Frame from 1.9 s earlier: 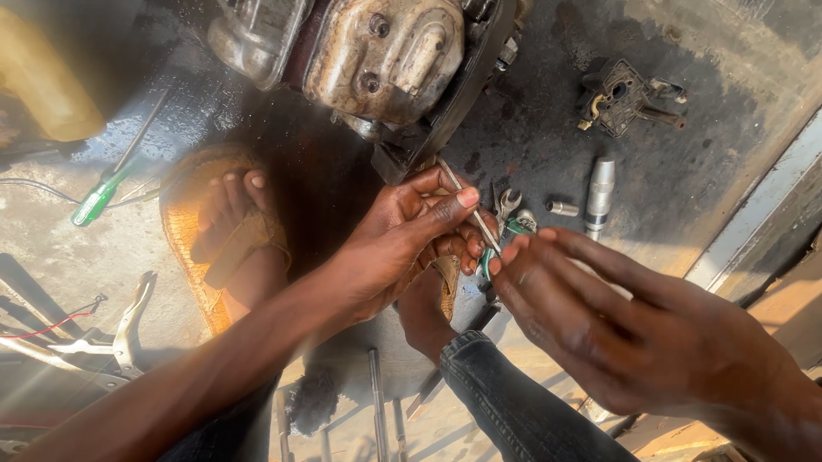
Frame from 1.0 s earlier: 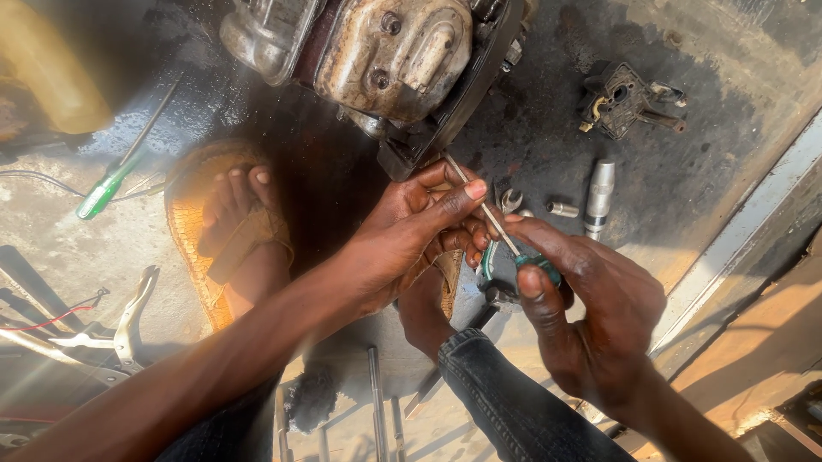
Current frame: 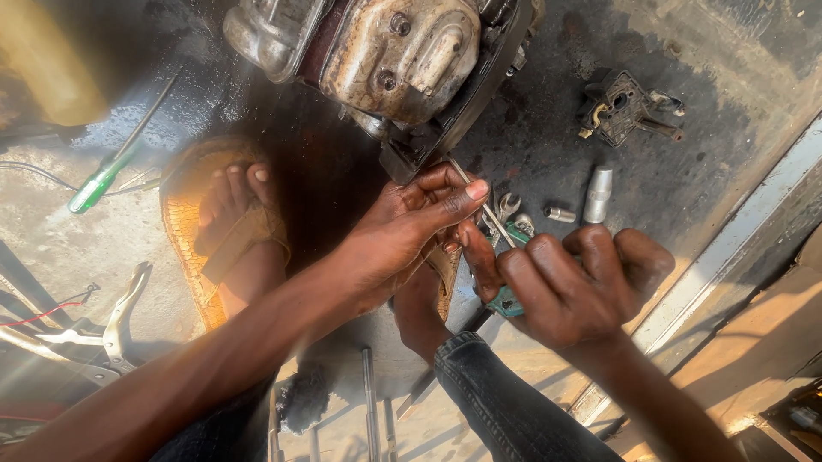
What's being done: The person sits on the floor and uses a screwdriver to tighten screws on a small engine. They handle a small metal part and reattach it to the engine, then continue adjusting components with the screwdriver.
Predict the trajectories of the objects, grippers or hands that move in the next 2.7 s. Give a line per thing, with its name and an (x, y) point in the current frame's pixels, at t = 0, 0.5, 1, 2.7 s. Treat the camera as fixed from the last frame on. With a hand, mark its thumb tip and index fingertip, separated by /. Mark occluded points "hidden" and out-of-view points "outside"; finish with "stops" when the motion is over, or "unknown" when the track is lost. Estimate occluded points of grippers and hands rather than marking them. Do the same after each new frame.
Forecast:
teal-handled screwdriver: (506, 239) (475, 209) (488, 233) (491, 235)
small metal engine: (388, 54) (388, 54) (394, 31) (396, 35)
left hand: (480, 195)/(477, 206) (404, 221)/(394, 241) outside outside
right hand: (478, 242)/(519, 272) (484, 300)/(448, 269) (501, 301)/(447, 307) (478, 248)/(462, 239)

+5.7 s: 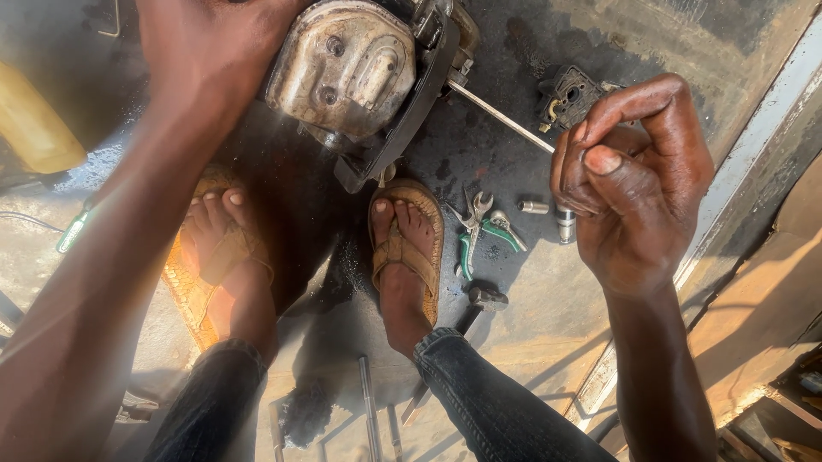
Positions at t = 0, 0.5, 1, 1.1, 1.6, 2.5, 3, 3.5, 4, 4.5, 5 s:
teal-handled screwdriver: (539, 144) (565, 122) (567, 113) (542, 125) (509, 141) (520, 136) (530, 141) (527, 112) (529, 118) (536, 111) (542, 115)
left hand: outside outside outside outside (342, 55)/outside unknown
right hand: (605, 145)/(603, 130) (657, 90)/(639, 99) (657, 95)/(616, 107) (582, 158)/(546, 150) (494, 188)/(492, 150) (633, 96)/(617, 107) (496, 217)/(512, 130) (537, 166)/(518, 109) (554, 140)/(537, 117) (550, 96)/(530, 94) (560, 119)/(551, 113)

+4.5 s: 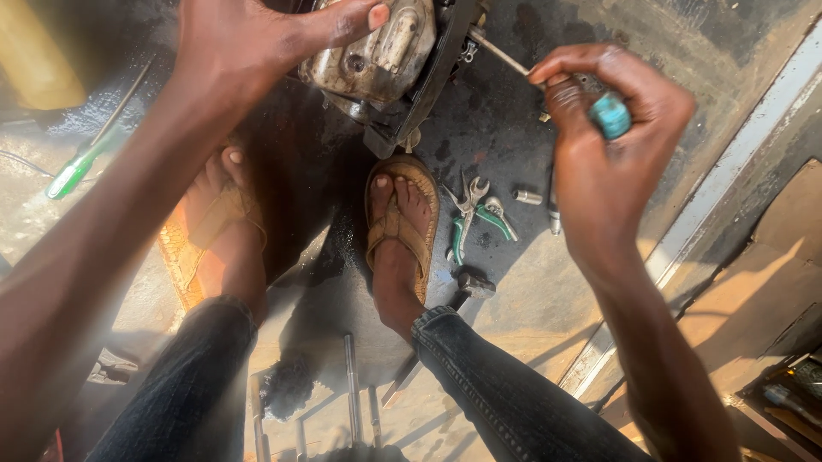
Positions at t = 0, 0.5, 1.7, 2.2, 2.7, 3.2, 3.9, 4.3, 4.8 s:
teal-handled screwdriver: (546, 82) (555, 94) (589, 111) (580, 117) (569, 124) (585, 108) (663, 108) (535, 120) (483, 105)
small metal engine: (366, 41) (366, 20) (371, 22) (373, 21) (369, 21) (367, 24) (360, 25) (393, 36) (402, 39)
left hand: (365, 19)/outside (387, 34)/outside outside outside outside outside outside outside (333, 6)/outside
right hand: (560, 69)/(541, 64) (567, 93)/(560, 85) (600, 122)/(613, 124) (601, 123)/(620, 129) (595, 123)/(622, 131) (602, 115)/(621, 126) (677, 86)/(693, 111) (547, 132)/(549, 134) (506, 93)/(525, 82)

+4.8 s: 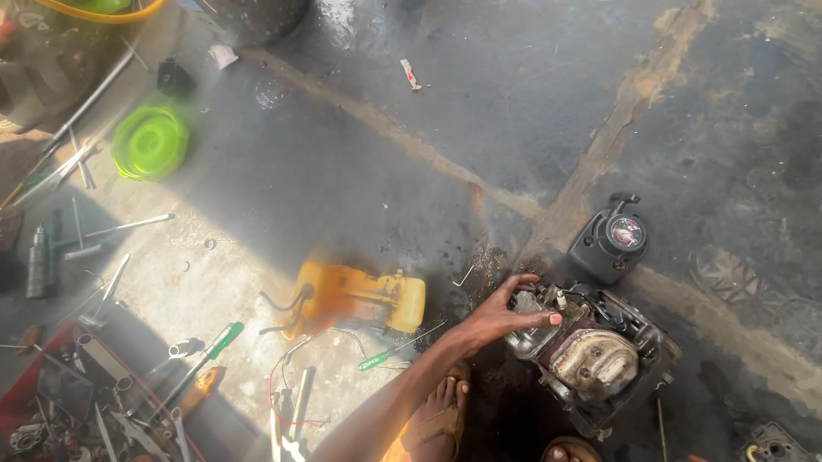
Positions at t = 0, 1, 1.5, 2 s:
teal-handled screwdriver: (663, 436) outside outside hidden
small metal engine: (591, 352) (553, 358) (561, 368) (568, 381)
left hand: (552, 322)/(534, 278) (516, 375)/(492, 327) (510, 414)/(500, 357) (520, 410)/(535, 359)
right hand: (690, 433)/(716, 432) (584, 424)/(642, 374) (614, 419)/(640, 369) (618, 412)/(646, 371)

